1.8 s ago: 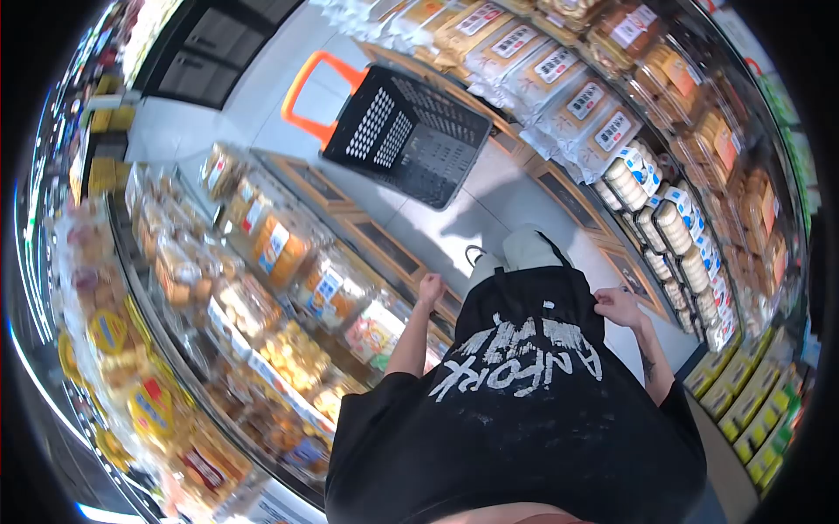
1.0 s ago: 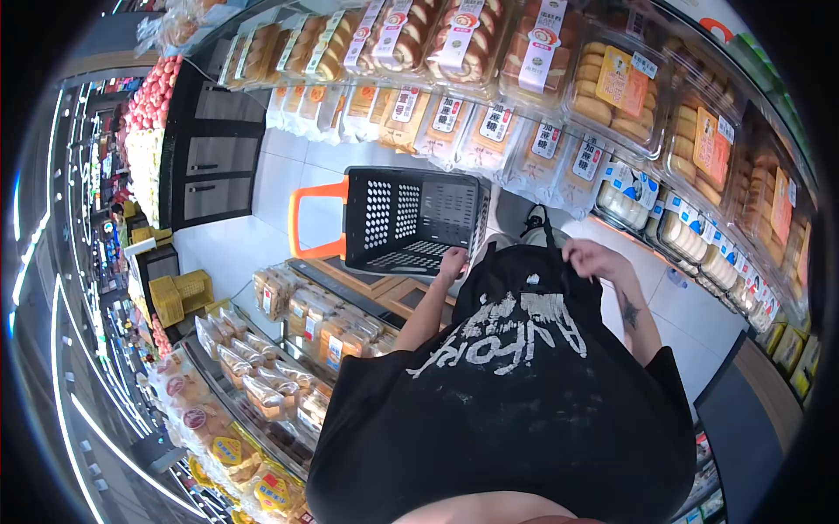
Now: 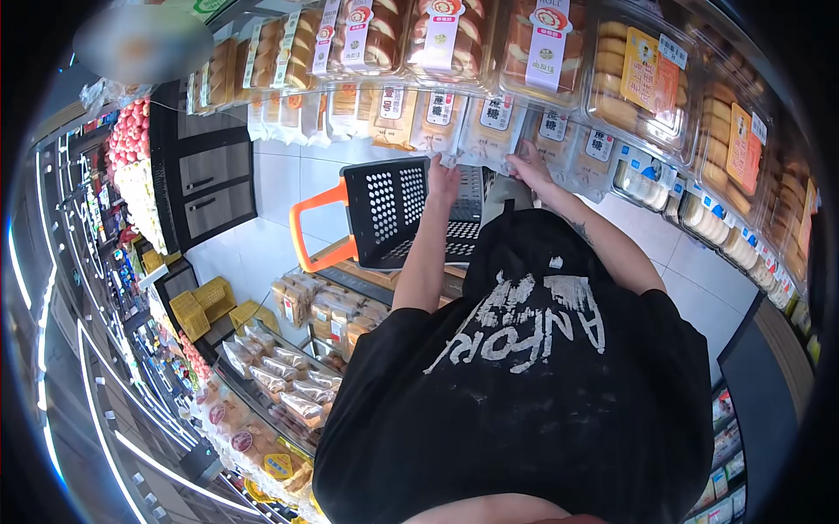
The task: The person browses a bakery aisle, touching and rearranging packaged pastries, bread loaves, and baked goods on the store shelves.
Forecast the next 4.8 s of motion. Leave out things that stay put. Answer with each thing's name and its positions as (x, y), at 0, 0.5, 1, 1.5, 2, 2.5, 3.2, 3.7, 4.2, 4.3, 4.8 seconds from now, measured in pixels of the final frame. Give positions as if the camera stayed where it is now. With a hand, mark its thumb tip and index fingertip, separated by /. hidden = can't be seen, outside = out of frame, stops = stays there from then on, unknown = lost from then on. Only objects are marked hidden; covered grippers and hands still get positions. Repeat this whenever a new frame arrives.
left hand: (443, 155)/(449, 151) (449, 146)/(442, 144) (450, 146)/(442, 144) (451, 148)/(444, 146) (497, 160)/(498, 137) (595, 170)/(586, 104) (622, 211)/(630, 169) (679, 234)/(686, 165) (674, 231)/(684, 173) (657, 227)/(666, 197) (477, 214)/(481, 216)
right hand: (508, 155)/(517, 142) (497, 144)/(515, 122) (497, 142)/(520, 109) (498, 143)/(521, 109) (611, 173)/(637, 152) (645, 169)/(678, 147) (682, 209)/(714, 203) (711, 220)/(738, 217) (708, 222)/(735, 219) (698, 227)/(720, 220) (604, 254)/(604, 237)

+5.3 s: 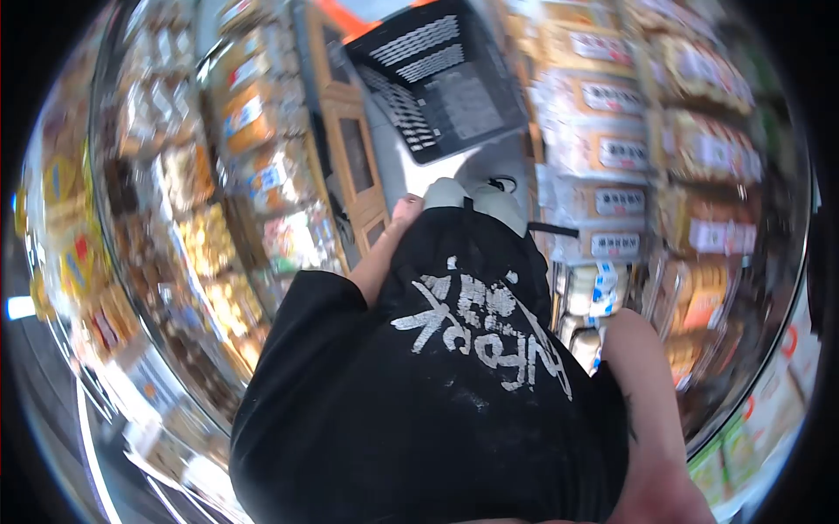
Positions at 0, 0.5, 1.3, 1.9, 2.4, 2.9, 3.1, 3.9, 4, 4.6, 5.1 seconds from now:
left hand: (418, 200)/(418, 199) (378, 266)/(382, 265) (368, 280)/(371, 278) (363, 292)/(366, 291) (369, 303)/(373, 302) (382, 300)/(387, 297) (390, 282)/(394, 279) (350, 325)/(357, 325) (349, 324)/(357, 324) (339, 315)/(346, 311) (269, 327)/(259, 327)

